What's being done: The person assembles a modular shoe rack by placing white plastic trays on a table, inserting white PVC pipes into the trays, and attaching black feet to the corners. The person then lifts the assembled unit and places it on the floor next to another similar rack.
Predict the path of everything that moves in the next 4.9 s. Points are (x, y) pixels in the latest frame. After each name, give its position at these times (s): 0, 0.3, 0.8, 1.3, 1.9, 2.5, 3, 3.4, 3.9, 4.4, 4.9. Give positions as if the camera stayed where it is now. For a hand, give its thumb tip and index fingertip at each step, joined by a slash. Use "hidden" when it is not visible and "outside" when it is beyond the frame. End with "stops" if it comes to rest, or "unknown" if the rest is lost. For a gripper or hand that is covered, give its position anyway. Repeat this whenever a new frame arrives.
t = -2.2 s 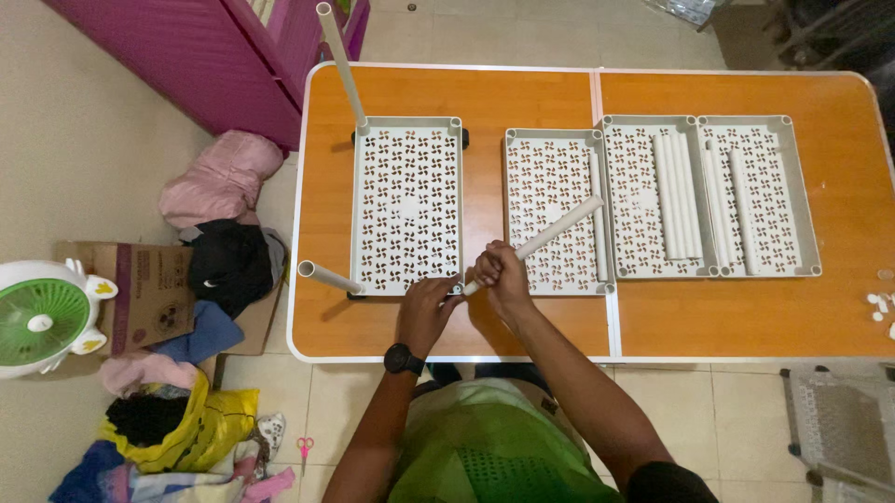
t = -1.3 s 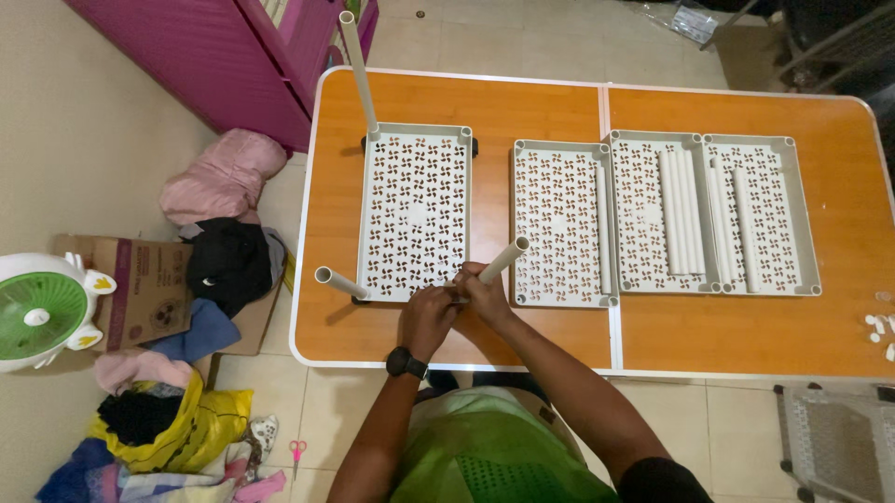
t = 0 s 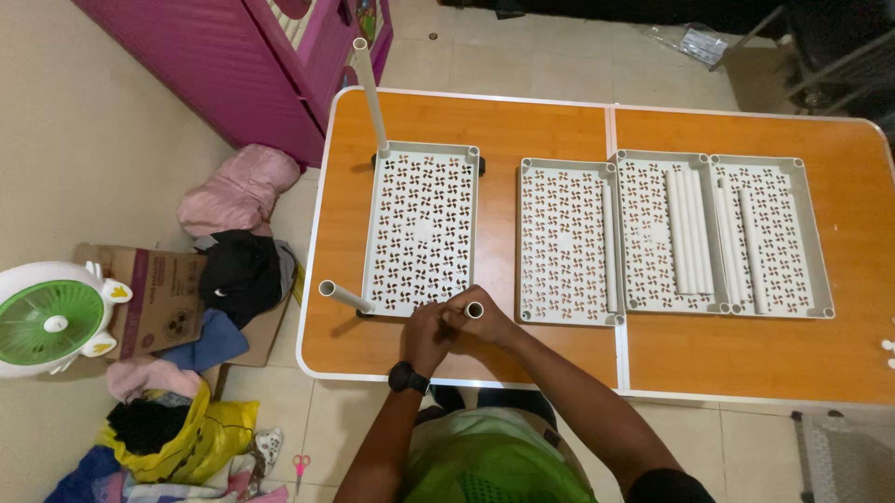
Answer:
white perforated tray with upright pipes and black feet: (422, 231) (424, 230) (422, 236) (421, 234) (421, 235) (404, 227) (403, 246) (390, 242) stops
white PVC pipe: (470, 312) (477, 305) (478, 312) (479, 313) (478, 314) (430, 316) (344, 341) (301, 327) (257, 303) (249, 294) (249, 294)
white PVC pipe: (610, 246) (610, 246) (610, 246) (610, 246) (610, 246) (602, 232) (595, 241) (591, 247) (603, 246) (610, 278) (554, 250)
left hand: (454, 324)/(452, 311) (455, 325)/(447, 324) (450, 326)/(449, 321) (453, 327)/(454, 318) (454, 325)/(449, 326) (441, 320)/(430, 314) (375, 344)/(372, 333) (347, 336)/(322, 299) (311, 320)/(305, 279) (271, 339)/(257, 346) (480, 299)/(470, 273)
right hand: (448, 314)/(475, 318) (452, 308)/(471, 319) (444, 328)/(473, 326) (451, 318)/(467, 328) (451, 307)/(471, 323) (572, 279)/(584, 265) (582, 272)/(594, 267) (579, 271)/(593, 264) (599, 261)/(597, 244) (549, 270)/(560, 289) (505, 256)/(518, 271)

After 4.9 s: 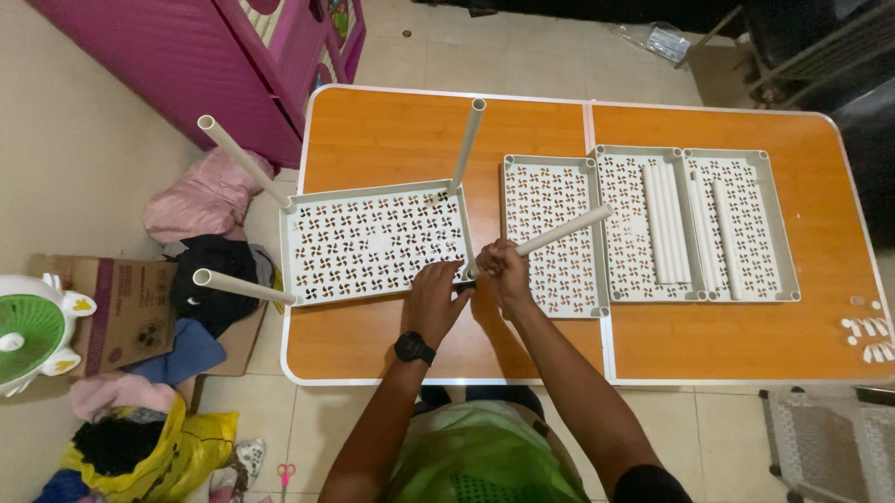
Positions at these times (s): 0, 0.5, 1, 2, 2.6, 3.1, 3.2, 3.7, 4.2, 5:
white PVC pipe: (544, 239) (525, 237) (514, 246) (488, 267) stops
left hand: (470, 291)/(460, 265) (469, 282)/(467, 271) (460, 288)/(463, 284) (452, 295)/(455, 284) (456, 289)/(461, 290) (450, 298)/(450, 296) (451, 299)/(449, 297) (452, 298)/(449, 297) (452, 299)/(455, 286) (448, 290)/(439, 256)
right hand: (493, 248)/(506, 262) (480, 254)/(491, 266) (474, 263)/(480, 275) (451, 292)/(482, 282) (460, 268)/(468, 284) (454, 298)/(481, 295) (451, 288)/(476, 292) (455, 279)/(468, 292) (450, 284)/(468, 292) (503, 290)/(512, 257)

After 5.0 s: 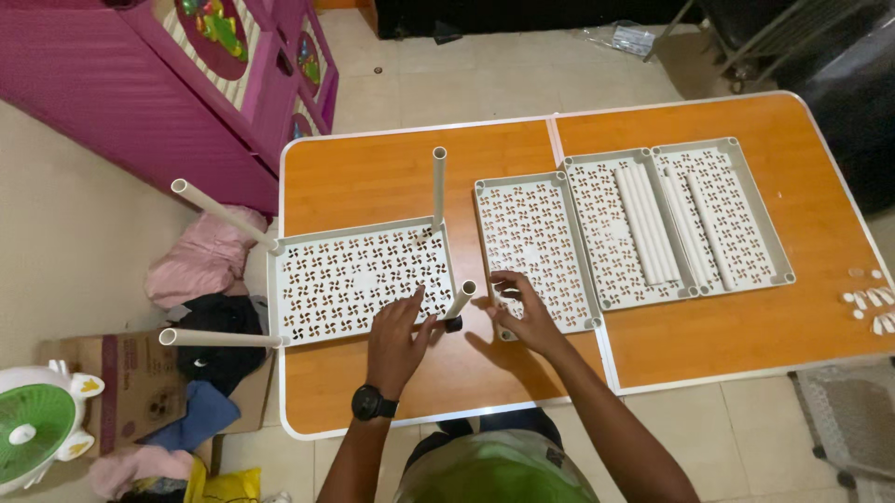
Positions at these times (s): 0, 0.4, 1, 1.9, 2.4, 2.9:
left hand: (434, 319)/(421, 288) (445, 338)/(444, 322) (716, 439)/(749, 418) outside outside outside
right hand: (491, 311)/(495, 277) (550, 327)/(562, 298) outside outside outside outside

